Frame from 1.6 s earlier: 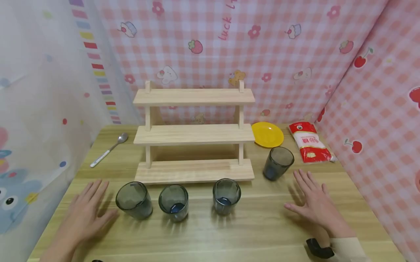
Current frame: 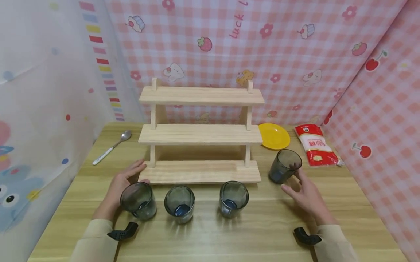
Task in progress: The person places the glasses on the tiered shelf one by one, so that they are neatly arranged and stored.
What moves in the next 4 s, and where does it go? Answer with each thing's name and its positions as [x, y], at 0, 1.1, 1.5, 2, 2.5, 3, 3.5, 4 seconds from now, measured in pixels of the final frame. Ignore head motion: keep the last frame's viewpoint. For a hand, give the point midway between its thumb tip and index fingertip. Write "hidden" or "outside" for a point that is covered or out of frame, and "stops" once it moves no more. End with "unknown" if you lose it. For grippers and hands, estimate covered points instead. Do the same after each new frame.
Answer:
smoky gray drinking glass: [285, 167] [285, 167] [285, 167] [285, 166] [285, 166] [285, 157] [258, 126] [218, 95]
right hand: [282, 171] [282, 162] [282, 159] [281, 158] [280, 159] [280, 150] [255, 117] [214, 84]

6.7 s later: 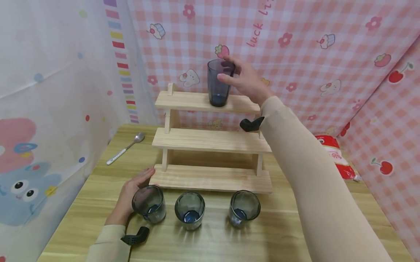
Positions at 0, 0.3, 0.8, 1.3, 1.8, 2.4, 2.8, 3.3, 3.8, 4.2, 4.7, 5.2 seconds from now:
smoky gray drinking glass: [244, 208] [244, 208] [244, 208] [244, 208] [244, 208] [244, 208] [244, 208] [244, 207] [243, 206] [246, 199] [243, 153] [230, 130]
right hand: [219, 69] [219, 69] [227, 68] [256, 160] [243, 189] [243, 202] [242, 203] [242, 203] [240, 201] [243, 193] [242, 146] [229, 119]

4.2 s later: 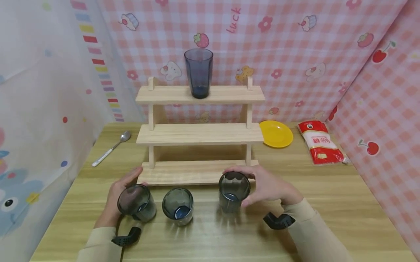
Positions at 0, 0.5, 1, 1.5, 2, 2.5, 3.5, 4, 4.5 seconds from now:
smoky gray drinking glass: [234, 191] [227, 145] [213, 123] [203, 120] stops
right hand: [230, 185] [226, 138] [211, 111] [202, 107] [200, 107] [203, 105] [193, 190] [183, 199] [180, 199]

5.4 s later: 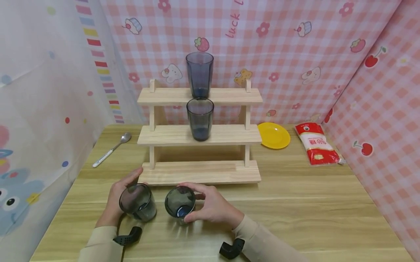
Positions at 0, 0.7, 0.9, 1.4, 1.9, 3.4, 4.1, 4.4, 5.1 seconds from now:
smoky gray drinking glass: [180, 205] [181, 173] [178, 168] [175, 166] [174, 164] [170, 161] stops
smoky gray drinking glass: [138, 202] [138, 202] [138, 202] [138, 202] [138, 202] [138, 202] [138, 202] [138, 202] [163, 204]
right hand: [182, 198] [182, 166] [178, 160] [177, 157] [175, 154] [185, 156] [152, 197] [145, 194] [167, 197]

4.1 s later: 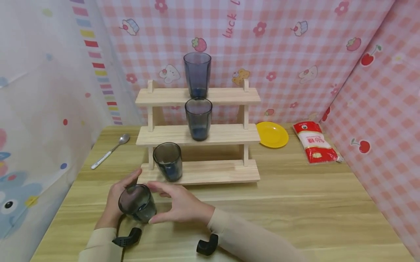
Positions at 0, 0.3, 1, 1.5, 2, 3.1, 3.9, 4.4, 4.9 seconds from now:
smoky gray drinking glass: [138, 203] [137, 203] [162, 205] [211, 195] [224, 191] [229, 184] [236, 159] stops
right hand: [151, 198] [144, 195] [166, 198] [211, 189] [226, 184] [229, 177] [237, 151] stops

